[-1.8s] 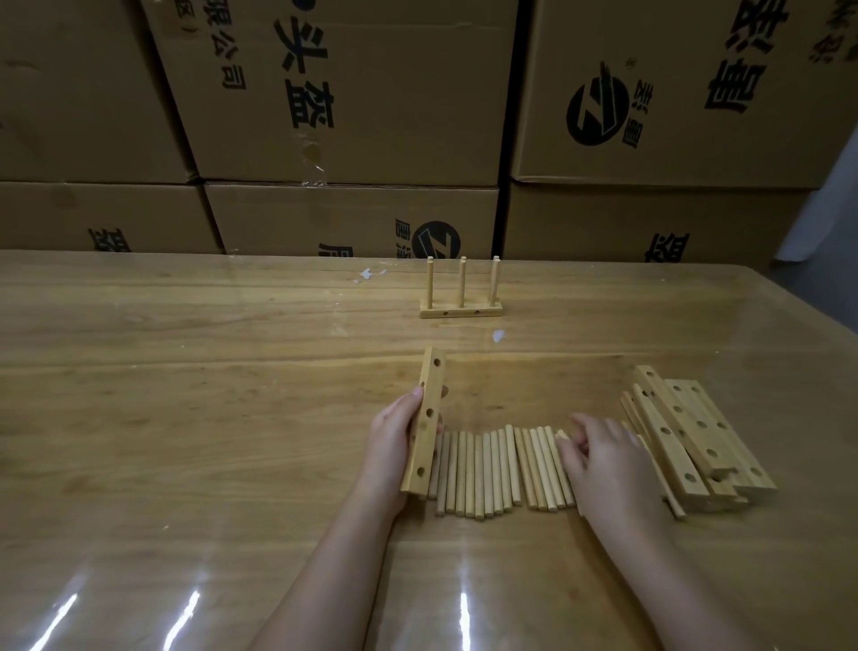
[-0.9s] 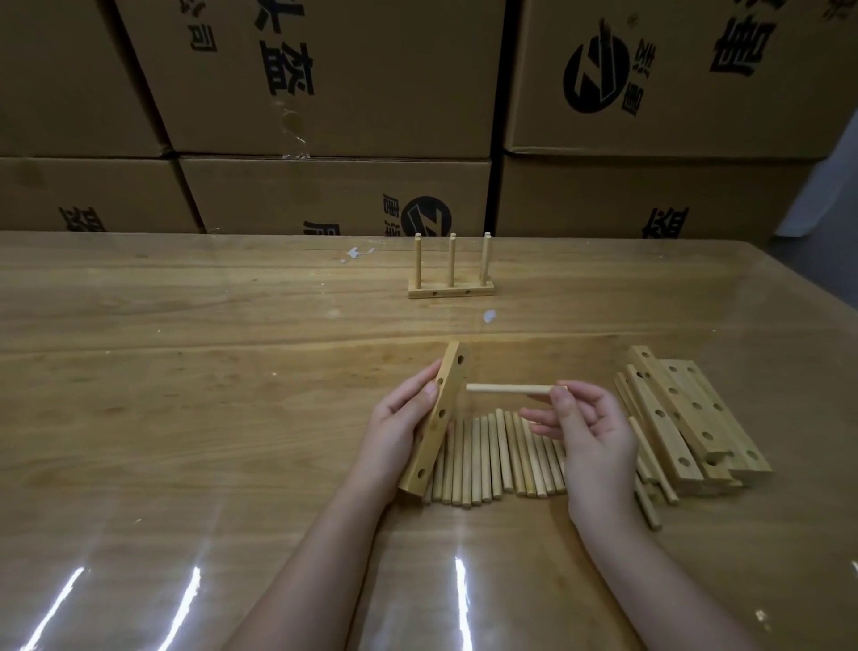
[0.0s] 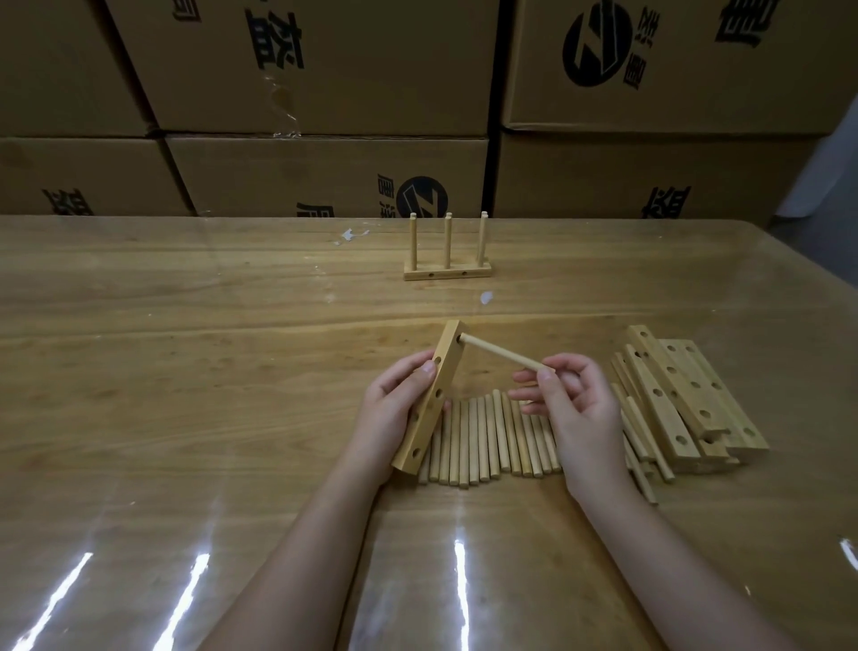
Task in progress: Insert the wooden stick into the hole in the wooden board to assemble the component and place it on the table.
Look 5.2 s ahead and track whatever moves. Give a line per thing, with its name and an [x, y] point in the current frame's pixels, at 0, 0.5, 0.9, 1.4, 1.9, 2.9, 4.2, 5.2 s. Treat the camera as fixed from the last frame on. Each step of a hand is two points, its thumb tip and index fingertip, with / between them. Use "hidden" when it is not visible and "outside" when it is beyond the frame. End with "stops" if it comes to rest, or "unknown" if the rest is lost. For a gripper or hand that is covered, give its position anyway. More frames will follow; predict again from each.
wooden board with holes: [429, 397] [427, 395] [428, 397] [429, 399] [429, 402] [402, 384] [408, 384] [437, 389]
round wooden stick: [505, 353] [494, 358] [502, 356] [504, 358] [507, 364] [449, 303] [453, 300] [480, 312]
round wooden stick: hidden hidden hidden hidden hidden hidden [521, 400] [498, 378]
left hand: [436, 368]/[447, 351] [434, 363]/[443, 345] [440, 368]/[449, 350] [441, 372]/[450, 350] [442, 375]/[451, 355] [403, 350]/[421, 349] [409, 352]/[425, 346] [442, 367]/[450, 372]
right hand: [541, 371]/[539, 362] [527, 383]/[515, 361] [544, 380]/[530, 356] [543, 380]/[532, 357] [544, 380]/[529, 362] [555, 400]/[554, 361] [523, 390]/[521, 373] [520, 385]/[527, 369]

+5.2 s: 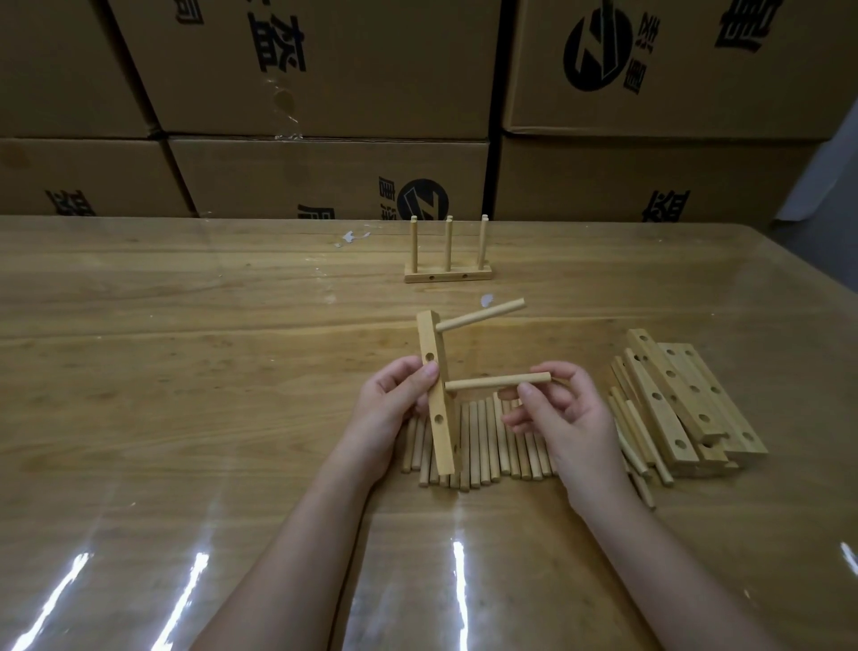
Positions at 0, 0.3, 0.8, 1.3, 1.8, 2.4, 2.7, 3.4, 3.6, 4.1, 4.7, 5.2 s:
wooden board with holes: [437, 392] [434, 391] [436, 392] [434, 395] [433, 396] [432, 397] [432, 397] [429, 393] [414, 379] [408, 371] [414, 371] [410, 359]
round wooden stick: [480, 315] [478, 317] [484, 323] [489, 330] [489, 336] [489, 338] [492, 338] [490, 336] [463, 312] [422, 289] [409, 283] [382, 284]
round wooden stick: [497, 381] [493, 381] [495, 382] [492, 387] [491, 391] [490, 393] [491, 395] [488, 390] [470, 359] [434, 325] [425, 318] [418, 327]
round wooden stick: hidden hidden hidden hidden hidden hidden hidden hidden hidden hidden [527, 400] [501, 397]
left hand: [442, 370]/[450, 376] [439, 372]/[446, 373] [442, 375]/[444, 368] [442, 377]/[442, 370] [441, 377]/[443, 373] [441, 375]/[443, 370] [442, 378]/[444, 364] [440, 373]/[446, 369] [418, 355]/[432, 361] [398, 345]/[419, 352] [400, 345]/[423, 347] [396, 346]/[417, 341]
right hand: [520, 389]/[526, 373] [531, 385]/[520, 371] [541, 383]/[518, 371] [533, 389]/[517, 384] [533, 393]/[517, 395] [533, 395]/[515, 400] [534, 394]/[515, 405] [532, 388]/[514, 394] [562, 377]/[543, 355] [582, 410]/[590, 376] [556, 378]/[547, 367] [535, 384]/[522, 380]

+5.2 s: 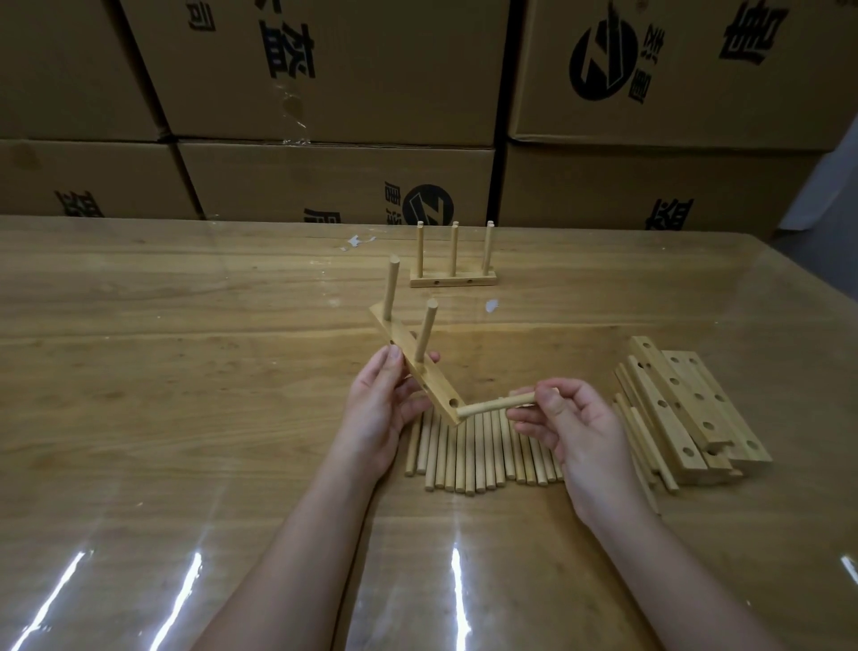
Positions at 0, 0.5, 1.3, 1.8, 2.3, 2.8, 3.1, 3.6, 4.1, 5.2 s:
round wooden stick: [390, 289] [409, 291] [410, 292] [398, 287] [394, 291] [390, 291] [418, 292] [445, 300] [460, 312] [455, 296]
round wooden stick: [425, 332] [444, 335] [443, 334] [434, 324] [435, 332] [434, 330] [458, 339] [476, 352] [486, 364] [479, 349]
round wooden stick: [507, 403] [527, 397] [422, 467] [418, 469] [471, 411] [498, 402] [501, 402] [506, 407] [508, 411] [501, 411]
left hand: [403, 350]/[423, 346] [412, 352]/[429, 348] [411, 352]/[430, 351] [405, 349]/[424, 349] [399, 348]/[415, 342] [397, 347]/[407, 336] [409, 351]/[425, 342] [421, 360]/[439, 353] stops
right hand: [541, 390]/[528, 386] [544, 388]/[552, 375] [451, 481]/[451, 438] [415, 538]/[424, 518] [506, 413]/[492, 393] [509, 412]/[502, 396] [521, 410]/[515, 392] [528, 409]/[519, 394] [521, 416]/[515, 401] [546, 394]/[534, 397]

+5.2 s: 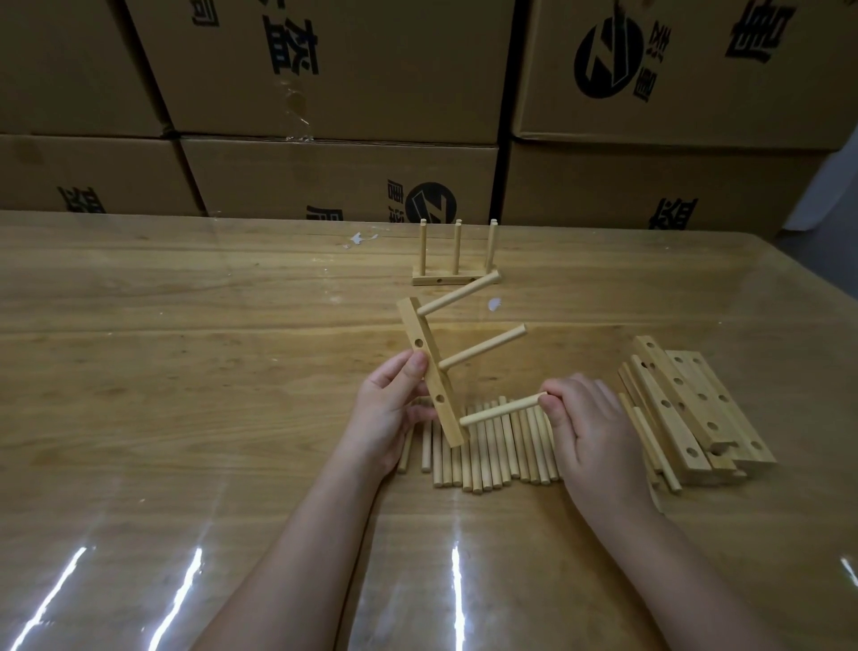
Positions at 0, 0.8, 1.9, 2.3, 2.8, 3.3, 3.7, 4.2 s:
wooden board with holes: [432, 370] [436, 370] [447, 376] [471, 372] [478, 367] [493, 373] [477, 361] [464, 313]
round wooden stick: [459, 294] [462, 298] [429, 295] [417, 314] [433, 304] [443, 316] [426, 322] [427, 277]
round wooden stick: [483, 348] [487, 351] [476, 325] [477, 324] [489, 314] [499, 320] [484, 323] [467, 277]
round wooden stick: [504, 409] [505, 409] [526, 364] [540, 338] [546, 330] [558, 329] [539, 325] [507, 281]
left hand: [427, 358]/[445, 356] [431, 361]/[445, 354] [437, 362]/[439, 359] [437, 363]/[440, 360] [424, 355]/[425, 348] [434, 368]/[430, 346] [415, 367]/[413, 344] [420, 309]/[411, 300]
right hand: [550, 393]/[537, 396] [548, 391]/[537, 404] [508, 420]/[506, 391] [536, 398]/[537, 375] [545, 391]/[545, 369] [562, 380]/[559, 370] [560, 388]/[555, 376] [540, 398]/[536, 390]

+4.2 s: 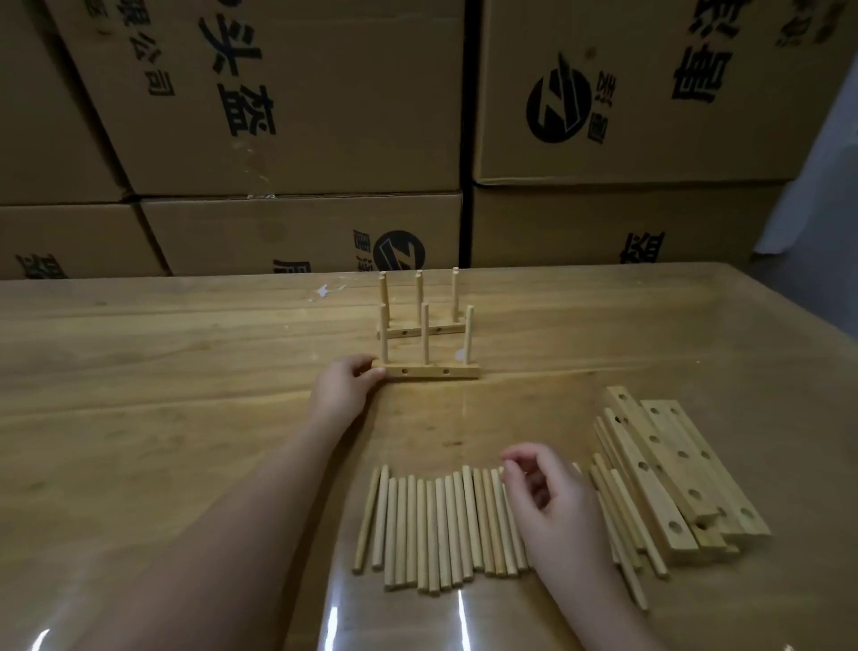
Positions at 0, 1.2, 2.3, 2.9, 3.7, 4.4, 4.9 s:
wooden board with holes: [426, 370] [422, 334] stops
round wooden stick: [383, 334] [383, 309] stops
round wooden stick: [425, 333] [419, 306] stops
round wooden stick: [468, 334] [457, 303] stops
wooden board with holes: [661, 454] [661, 454] [661, 454] [662, 457] [470, 450] [343, 454] [339, 469]
left hand: [380, 368]/[373, 357] [401, 335]/[372, 340] [399, 337]/[382, 330] [395, 431]/[411, 435] [402, 448]/[416, 454] [328, 424]/[356, 420] [328, 426]/[353, 423]
right hand: [503, 469]/[496, 463] [498, 474]/[488, 468] [488, 480]/[479, 480] [608, 470]/[612, 427] [490, 480]/[488, 455] [478, 498]/[463, 479] [366, 633]/[341, 555]

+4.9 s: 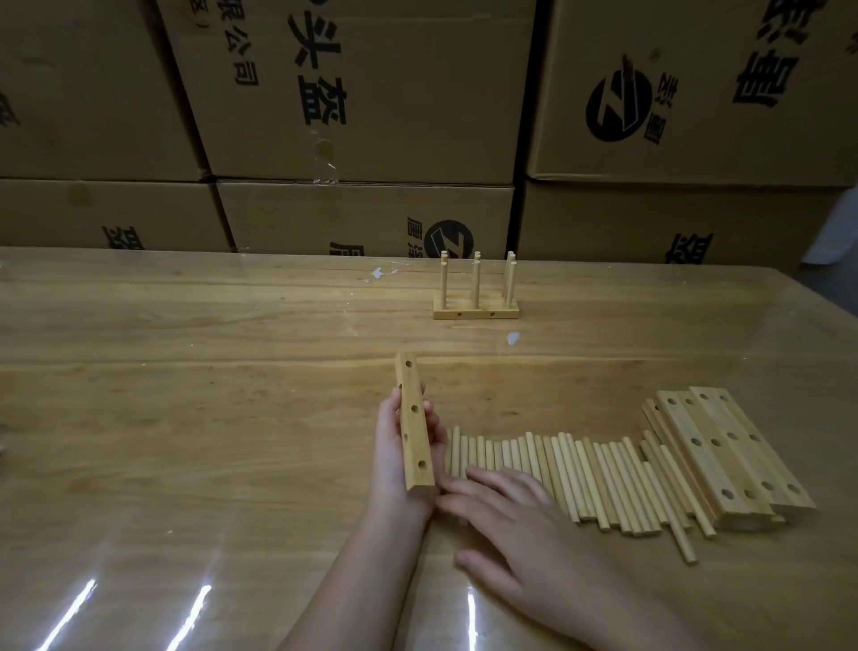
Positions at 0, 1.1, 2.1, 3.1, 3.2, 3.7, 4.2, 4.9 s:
wooden board with holes: [414, 423] [409, 419] [474, 433] [476, 440] [475, 441] [477, 446] [475, 445] [490, 457]
round wooden stick: hidden [447, 467] [522, 444] [541, 407] [541, 406] [548, 405] [547, 410] [600, 443]
left hand: [404, 385]/[426, 385] [403, 384]/[424, 377] [474, 397]/[502, 414] [486, 401]/[499, 380] [487, 402]/[500, 381] [490, 408]/[504, 386] [487, 407]/[500, 386] [507, 420]/[520, 401]
right hand: [449, 553]/[424, 491] [438, 520]/[441, 510] [541, 447]/[529, 425] [570, 437]/[558, 416] [571, 435]/[559, 411] [595, 442]/[581, 411] [586, 431]/[573, 414] [558, 438]/[561, 425]

